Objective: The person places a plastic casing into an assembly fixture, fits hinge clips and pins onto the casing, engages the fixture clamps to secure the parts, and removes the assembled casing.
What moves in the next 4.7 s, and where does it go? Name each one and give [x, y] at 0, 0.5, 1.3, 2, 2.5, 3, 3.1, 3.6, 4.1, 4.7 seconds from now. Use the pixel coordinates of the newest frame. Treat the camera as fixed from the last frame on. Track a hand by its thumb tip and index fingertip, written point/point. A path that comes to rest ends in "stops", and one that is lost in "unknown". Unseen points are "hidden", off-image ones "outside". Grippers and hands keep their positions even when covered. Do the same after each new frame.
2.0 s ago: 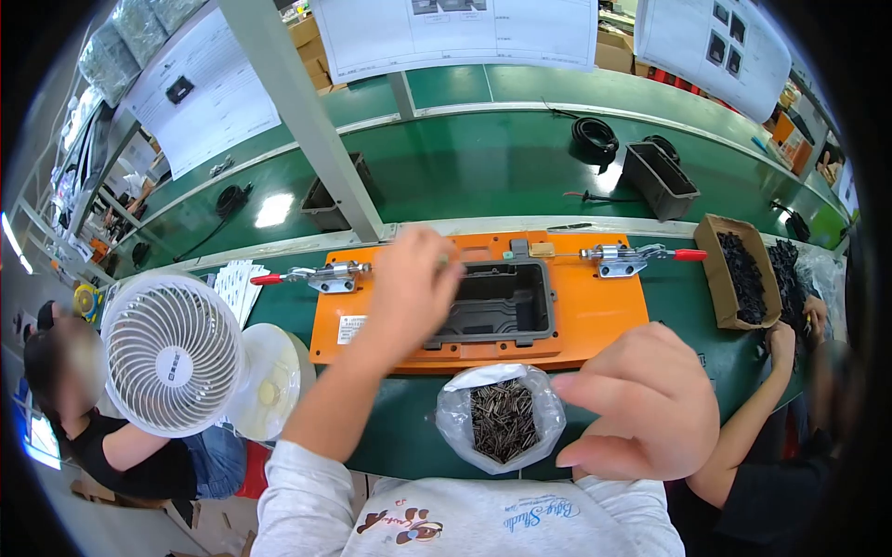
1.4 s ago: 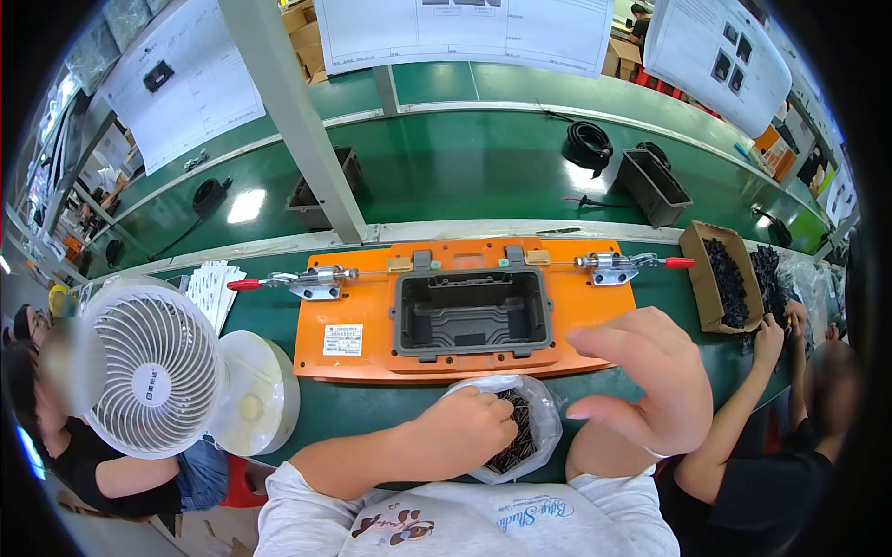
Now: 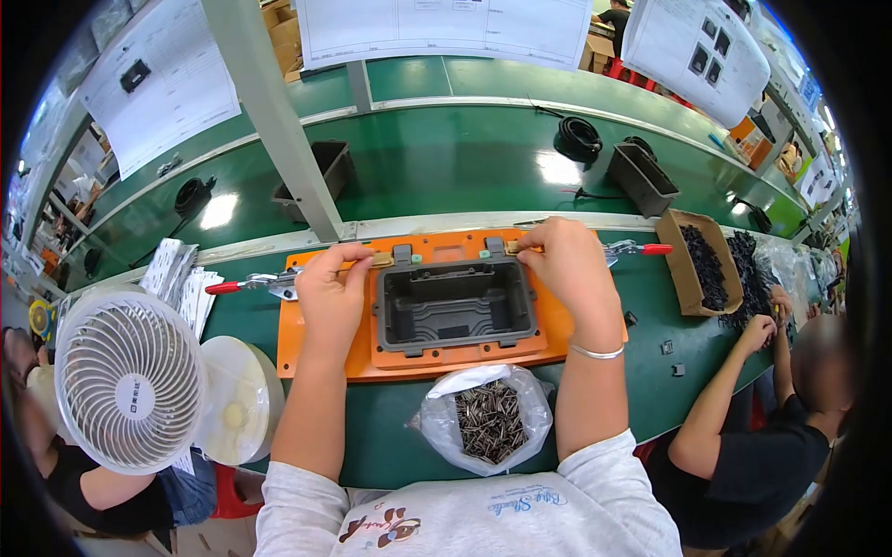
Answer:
red-handled toggle clamp: [645, 249] [645, 249] [645, 249] [645, 249] [653, 241] [560, 231] [609, 215] [648, 250] stops
red-handled toggle clamp: [236, 287] [236, 287] [236, 287] [236, 287] [236, 287] [236, 287] [236, 287] [236, 287] [224, 241] [203, 256]
left hand: [364, 258]/[363, 252] [373, 261]/[374, 255] [355, 274]/[370, 256] [491, 276]/[476, 233] [496, 270]/[484, 227] [497, 272]/[484, 228] [484, 267]/[473, 225] [228, 299]/[228, 294] [224, 227]/[217, 224] [213, 246]/[178, 217]
right hand: [528, 257]/[528, 245] [521, 265]/[526, 248] [548, 261]/[554, 232] [659, 215]/[669, 220] [690, 215]/[674, 206] [556, 229]/[556, 224] [608, 199]/[607, 186] [413, 286]/[411, 236] [419, 289]/[424, 274] [478, 282]/[493, 240]

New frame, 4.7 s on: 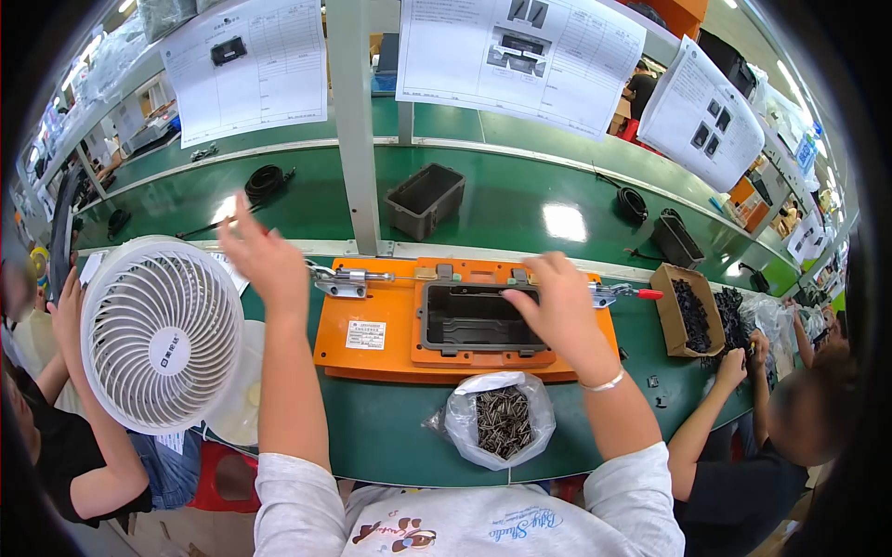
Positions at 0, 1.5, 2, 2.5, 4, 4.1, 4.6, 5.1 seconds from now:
dark grey plastic casing: [484, 317] [483, 326] [548, 266] [593, 208] stops
dark grey plastic casing: [425, 201] [425, 201] [425, 201] [425, 201] [494, 305] [499, 307] [498, 302] [500, 315]
red-handled toggle clamp: [269, 237] [282, 275] stops
left hand: [284, 229]/[263, 193] [431, 307]/[405, 301] [418, 301]/[400, 285] [407, 302]/[390, 278] [413, 316]/[413, 280] [419, 322]/[414, 282] [481, 356]/[499, 333] [497, 348]/[510, 319]
right hand: [509, 300]/[525, 268] [548, 336]/[578, 335] [614, 248]/[631, 267] [541, 230]/[544, 229] [475, 371]/[446, 355] [491, 372]/[466, 354] [646, 395]/[669, 381] [656, 380]/[661, 376]

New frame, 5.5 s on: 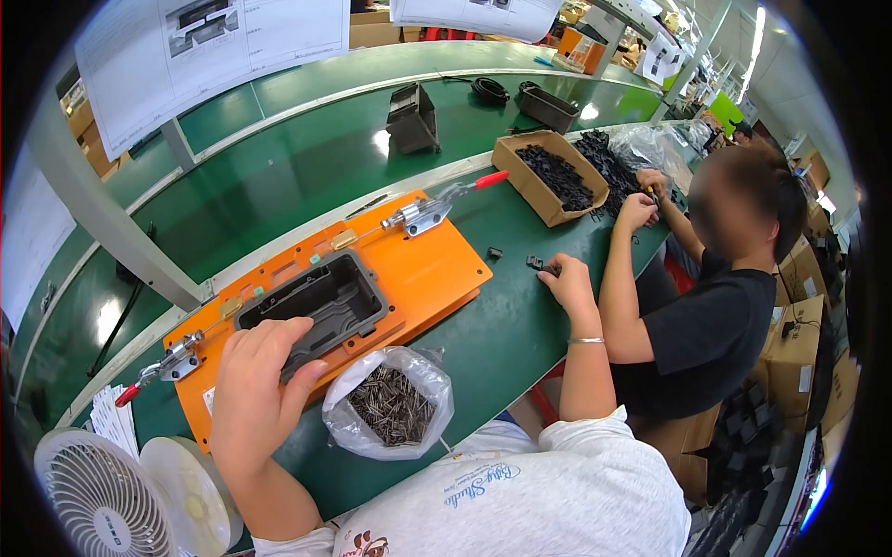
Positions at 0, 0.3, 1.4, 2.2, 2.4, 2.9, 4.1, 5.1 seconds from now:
small grey hinge clip: [535, 263] [509, 278] [236, 337] [223, 349] [234, 316] [250, 309] [255, 306] [238, 288]
small grey hinge clip: [552, 270] [524, 278] [285, 293] [283, 313] [314, 245] [317, 249] [323, 253] [324, 243]
left hand: [318, 368]/[305, 329] [344, 374]/[331, 353] [258, 339]/[238, 304] [265, 339]/[245, 327] [266, 307]/[250, 301] [277, 300]/[266, 296] [280, 301]/[268, 296] [241, 287]/[235, 286]
right hand: [541, 275]/[553, 268] [500, 289]/[508, 276] [306, 305]/[285, 291] [297, 317]/[290, 302] [327, 242]/[321, 231] [318, 238]/[318, 230] [318, 245]/[323, 239] [322, 277]/[318, 245]

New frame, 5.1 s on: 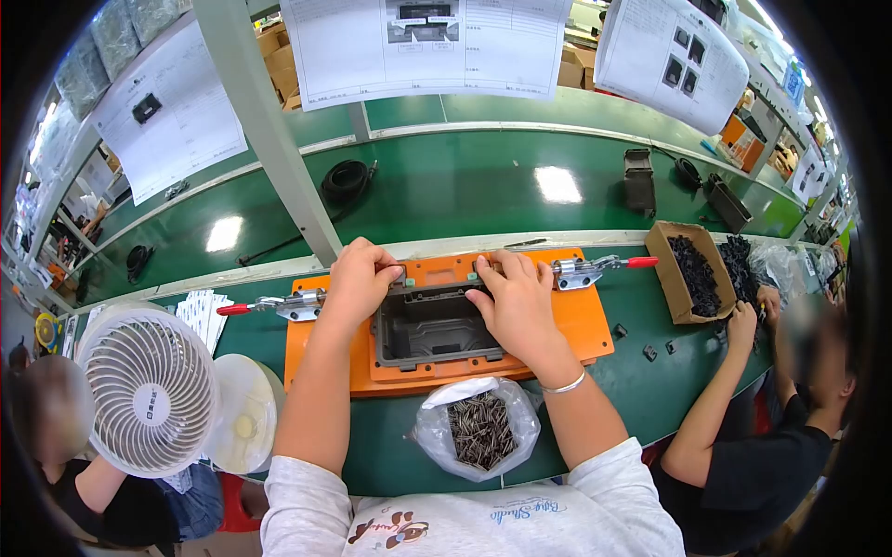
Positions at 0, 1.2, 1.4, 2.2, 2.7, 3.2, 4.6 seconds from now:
thin metal pin: hidden hidden hidden hidden [470, 409] [448, 353] [378, 283]
left hand: [393, 269]/[388, 266] [382, 294]/[392, 281] [378, 305]/[392, 279] [471, 430]/[472, 423] [463, 416]/[461, 407] [439, 350]/[434, 348] [369, 290]/[366, 284]
right hand: [474, 293]/[482, 264] [489, 290]/[494, 261] [511, 291]/[512, 265] [534, 302]/[533, 280] [494, 407]/[490, 377] [507, 286]/[509, 278] [507, 280]/[504, 265]

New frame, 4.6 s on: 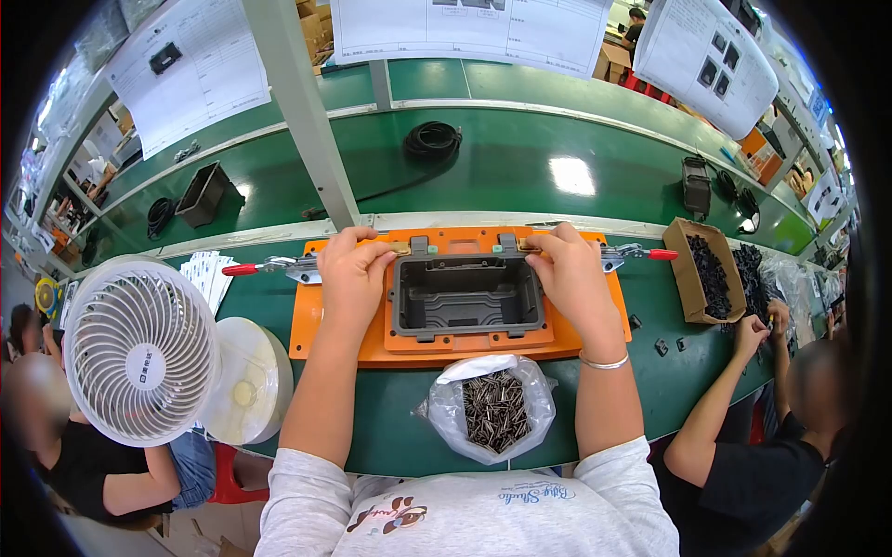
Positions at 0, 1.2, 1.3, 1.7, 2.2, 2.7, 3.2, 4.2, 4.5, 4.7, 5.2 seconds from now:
dark grey plastic casing: [467, 294] [467, 294] [467, 294] [467, 294] [467, 294] [467, 294] [467, 294] [483, 287] [483, 283] [488, 279] [494, 272]
red-handled toggle clamp: [651, 255] [648, 253] [653, 247] [573, 231] [654, 254] stops
red-handled toggle clamp: [251, 269] [251, 269] [251, 269] [251, 269] [251, 269] [257, 269] [346, 233] [252, 269] stops
small grey hinge clip: [420, 246] [420, 246] [420, 246] [420, 246] [420, 246] hidden hidden [478, 238] [463, 235] [415, 198] [432, 194]
small grey hinge clip: [507, 244] [507, 244] [507, 244] [507, 244] [507, 244] [507, 244] [507, 244] [549, 217] [561, 212] [570, 215] [546, 194]
left hand: [389, 255]/[386, 250] [513, 261]/[504, 222] [512, 262]/[503, 224] [514, 263]/[503, 226] [288, 252]/[289, 248] [225, 258]/[235, 255] [344, 235]/[335, 213] [447, 325]/[417, 316] [433, 316]/[402, 309] [408, 265]/[384, 262] [420, 249]/[418, 239]
right hand: [535, 257]/[532, 242] [680, 234]/[659, 232] [688, 224]/[666, 219] [556, 236]/[564, 207] [547, 224]/[564, 183] [431, 273]/[430, 259] [431, 278]/[429, 256] [537, 270]/[531, 254] [547, 268]/[543, 250] [559, 288]/[602, 294] [578, 291]/[610, 295]

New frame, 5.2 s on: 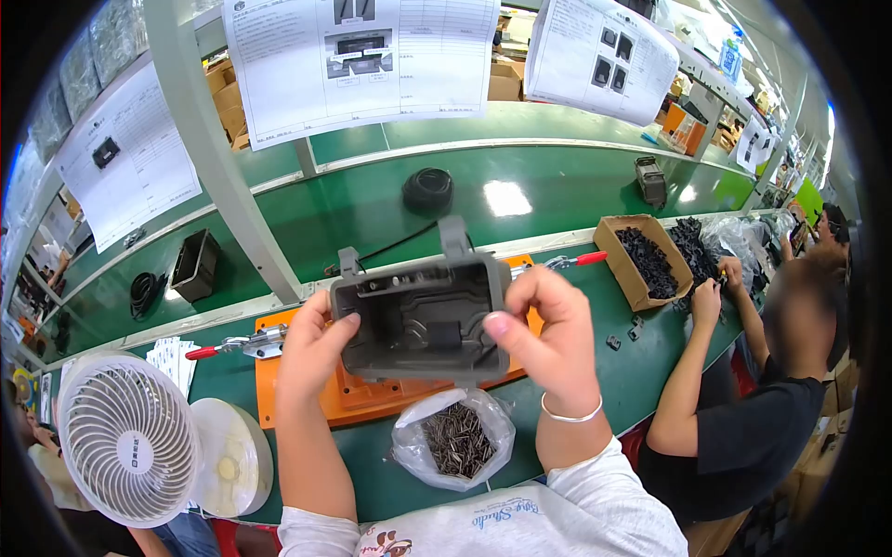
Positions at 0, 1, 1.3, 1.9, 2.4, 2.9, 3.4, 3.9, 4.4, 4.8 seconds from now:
dark grey plastic casing: [421, 317] [332, 228] stops
left hand: [352, 310]/[348, 302] [420, 344]/[437, 325] outside outside outside outside outside outside outside outside
right hand: [484, 322]/[519, 317] [569, 320]/[571, 301] [504, 371]/[504, 338] [468, 419]/[465, 367] [466, 442]/[454, 379] [472, 454]/[455, 392] outside outside outside outside

